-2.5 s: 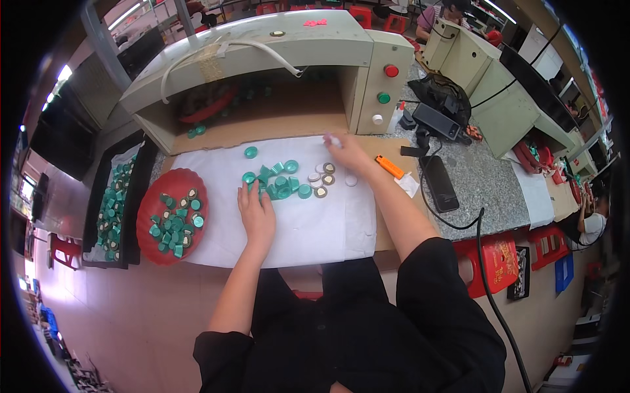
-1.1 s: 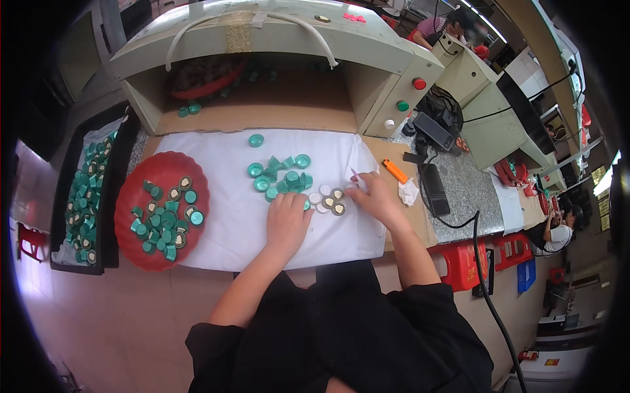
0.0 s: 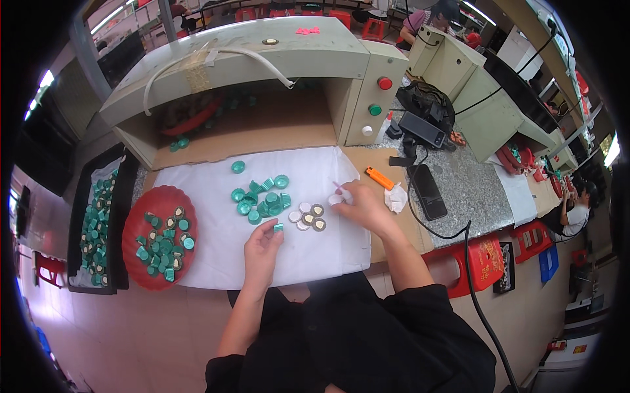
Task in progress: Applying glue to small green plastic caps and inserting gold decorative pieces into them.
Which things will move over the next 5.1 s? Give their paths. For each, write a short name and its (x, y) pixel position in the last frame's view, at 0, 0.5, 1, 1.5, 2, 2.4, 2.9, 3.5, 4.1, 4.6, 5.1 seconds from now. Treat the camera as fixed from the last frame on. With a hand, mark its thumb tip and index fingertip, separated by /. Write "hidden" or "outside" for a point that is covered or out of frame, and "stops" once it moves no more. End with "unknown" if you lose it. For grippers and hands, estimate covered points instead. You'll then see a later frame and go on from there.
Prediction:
glue bottle with needle tip: (345, 196) (342, 213) (337, 199) (344, 197) (345, 198) (354, 212) (412, 191) (364, 205) (340, 218) (324, 241) (320, 241)
green plastic cap: (279, 228) (279, 231) (280, 235) (279, 235) (278, 237) (278, 239) (287, 246) (285, 240) (293, 238) stops
round gold decorative piece: (335, 199) (319, 198) (318, 205) (326, 211) stops
left hand: (283, 236)/(279, 224) (278, 235)/(278, 225) (281, 239)/(279, 227) (278, 238)/(278, 227) (277, 242)/(277, 230) (268, 238)/(276, 227) (273, 244)/(280, 236) (271, 237)/(285, 227) (280, 235)/(289, 222) stops
right hand: (339, 209)/(343, 194) (329, 195)/(322, 199) (325, 207)/(321, 204) (331, 207)/(327, 200) (335, 201)/(335, 195) (352, 203)/(347, 194) (424, 187)/(414, 177) (369, 206)/(366, 198) (335, 220)/(338, 210) (313, 249)/(320, 229) (307, 249)/(317, 230)

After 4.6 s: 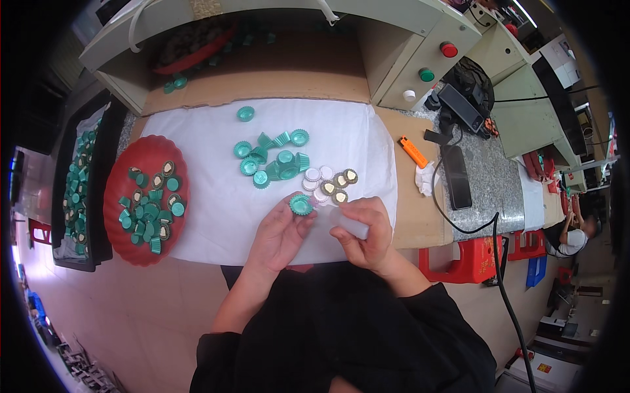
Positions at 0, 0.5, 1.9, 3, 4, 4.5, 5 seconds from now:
glue bottle with needle tip: (349, 225) (344, 223) (348, 209) (382, 187) (366, 218) (349, 231) (348, 231)
green plastic cap: (300, 204) (302, 205) (305, 210) (301, 210) (316, 217) stops
round gold decorative piece: (340, 196) (340, 196) (340, 196) (340, 196) (340, 209) (325, 220) (321, 220)
left hand: (287, 207)/(301, 194) (287, 209)/(302, 194) (292, 210)/(307, 195) (287, 214)/(300, 197) (313, 228)/(315, 205) (304, 221)/(315, 204) (306, 222)/(318, 205)
right hand: (333, 231)/(348, 211) (326, 230)/(344, 211) (338, 213)/(346, 199) (383, 188)/(380, 178) (346, 222)/(346, 200) (335, 236)/(332, 208) (335, 236)/(329, 210)

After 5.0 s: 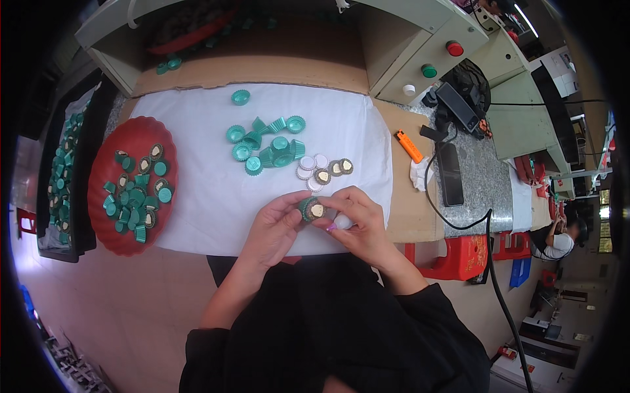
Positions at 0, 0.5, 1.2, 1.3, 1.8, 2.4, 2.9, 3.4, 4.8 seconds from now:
glue bottle with needle tip: (343, 222) (338, 226) (342, 208) (338, 211) (334, 206) (330, 205) (330, 203) (336, 202) (335, 206)
round gold decorative piece: (315, 210) (314, 213) (303, 206) (301, 205) (301, 199) (299, 202) (299, 205) (306, 204) (309, 208)
left hand: (299, 211)/(312, 194) (304, 216)/(314, 200) (305, 205)/(306, 192) (304, 202)/(305, 189) (301, 203)/(300, 192) (297, 204)/(295, 193) (296, 201)/(294, 188) (303, 203)/(303, 192) (301, 207)/(303, 202)
right hand: (328, 227)/(324, 200) (330, 227)/(321, 202) (319, 217)/(319, 196) (316, 214)/(317, 197) (314, 207)/(310, 199) (309, 206)/(305, 199) (310, 203)/(304, 198) (316, 203)/(308, 194) (316, 204)/(310, 198)

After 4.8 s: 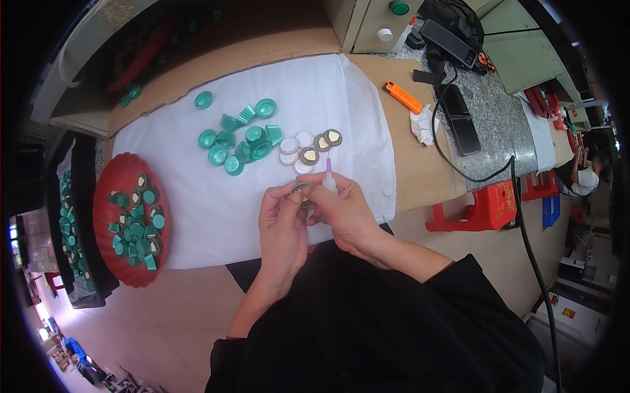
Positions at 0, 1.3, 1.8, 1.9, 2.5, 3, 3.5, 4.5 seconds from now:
glue bottle with needle tip: (330, 186) (337, 191) (333, 193) (332, 193) (327, 193) (334, 183) (331, 188) (344, 188)
green plastic cap: (301, 193) (296, 199) (295, 199) (294, 199) (289, 200) (292, 195) (293, 195) (166, 204)
round gold decorative piece: (302, 195) (297, 200) (295, 200) (294, 200) (289, 201) (292, 195) (293, 195) hidden
left hand: (294, 195)/(295, 190) (294, 203)/(296, 185) (296, 199)/(297, 188) (296, 197)/(297, 189) (294, 198)/(295, 190) (286, 197)/(290, 177) (302, 197)/(294, 177) (174, 215)/(160, 200)
right hand: (308, 188)/(301, 183) (313, 199)/(305, 190) (308, 197)/(301, 193) (308, 196)/(301, 192) (305, 200)/(298, 195) (313, 189)/(303, 186) (308, 196)/(303, 191) (326, 179)/(326, 184)

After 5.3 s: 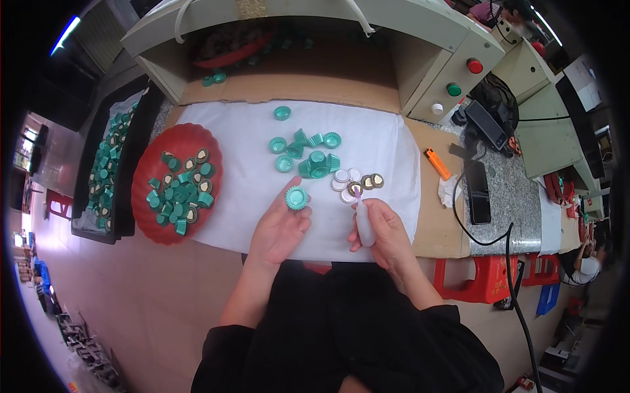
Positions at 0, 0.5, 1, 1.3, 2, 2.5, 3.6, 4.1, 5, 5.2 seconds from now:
glue bottle with needle tip: (364, 225) (390, 194) (395, 195) (388, 206) (370, 213) (369, 212) (368, 208) (389, 197) (394, 208) (390, 201)
green plastic cap: (296, 197) (319, 206) (326, 208) stops
left hand: (287, 203)/(299, 183) (305, 203)/(320, 193) (312, 209)/(323, 199) (314, 206)/(326, 193) (308, 202)/(326, 193) (309, 203)/(325, 194) (312, 207)/(327, 195) (308, 207)/(324, 195) (315, 212)/(321, 197) (317, 214)/(322, 198)
right hand: (370, 209)/(357, 209) (389, 199)/(391, 187) (393, 195)/(394, 184) (381, 212)/(390, 196) (351, 222)/(369, 201) (351, 220)/(369, 200) (355, 212)/(368, 197) (383, 198)/(389, 191) (384, 209)/(394, 196) (385, 211)/(391, 196)

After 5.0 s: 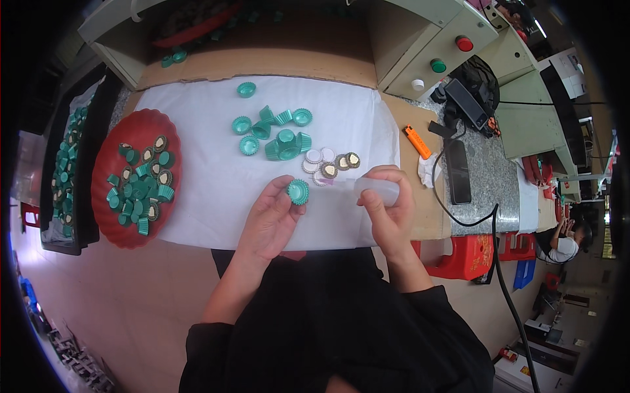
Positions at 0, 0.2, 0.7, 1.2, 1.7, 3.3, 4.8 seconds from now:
green plastic cap: (297, 192) (298, 192) (302, 195) (303, 198) (300, 194) hidden (307, 202)
left hand: (287, 197)/(292, 180) (289, 199)/(293, 180) (294, 204)/(295, 182) (298, 209)/(295, 186) (292, 201)/(296, 180) unknown
right hand: (364, 192)/(374, 177) (365, 195)/(371, 177) (369, 185)/(365, 170) (382, 182)/(376, 169) (359, 204)/(371, 186) (362, 176)/(363, 163) unknown

